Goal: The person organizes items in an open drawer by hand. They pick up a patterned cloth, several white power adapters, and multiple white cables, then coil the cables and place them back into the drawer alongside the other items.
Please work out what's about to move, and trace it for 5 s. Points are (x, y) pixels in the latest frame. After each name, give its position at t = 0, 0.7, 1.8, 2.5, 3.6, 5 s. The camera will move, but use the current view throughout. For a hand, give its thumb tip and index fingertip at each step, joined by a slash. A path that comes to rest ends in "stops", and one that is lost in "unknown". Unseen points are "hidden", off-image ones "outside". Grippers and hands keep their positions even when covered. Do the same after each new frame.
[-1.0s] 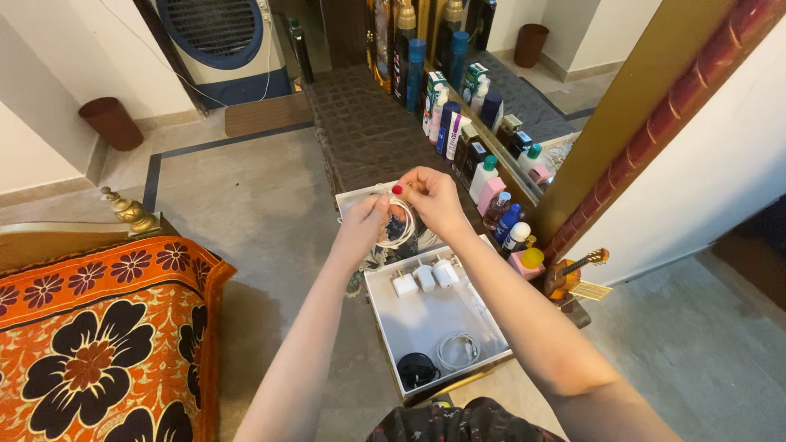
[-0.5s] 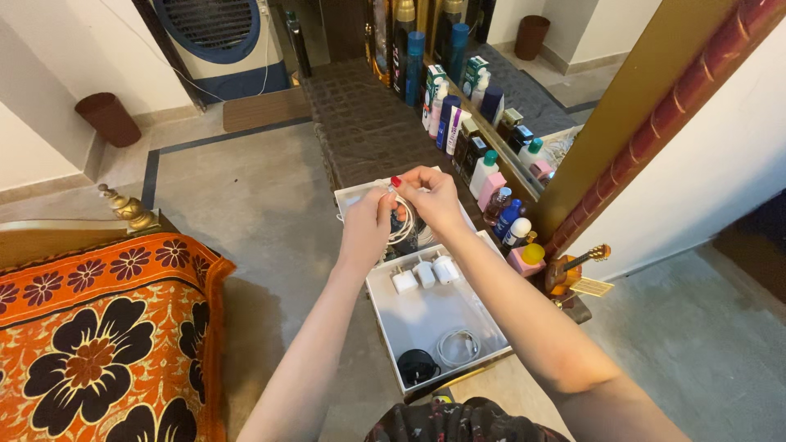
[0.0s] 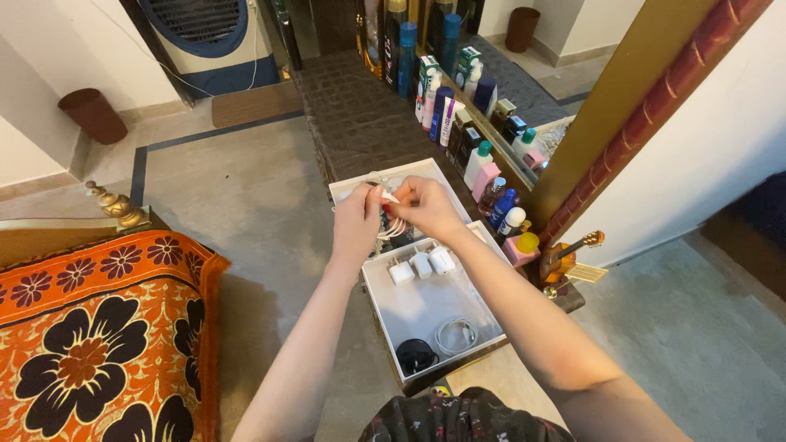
white charging cable: (388, 212) (379, 220) (395, 229) (409, 243) (453, 251) (454, 215)
left hand: (379, 187)/(378, 195) (368, 186)/(373, 204) (386, 229)/(395, 223) (394, 231)/(408, 233) (435, 247)/(442, 245) (458, 221)/(440, 211)
right hand: (388, 209)/(399, 204) (385, 210)/(386, 207) (400, 228)/(394, 204) (424, 241)/(416, 233) (465, 246)/(455, 245) (465, 208)/(456, 206)

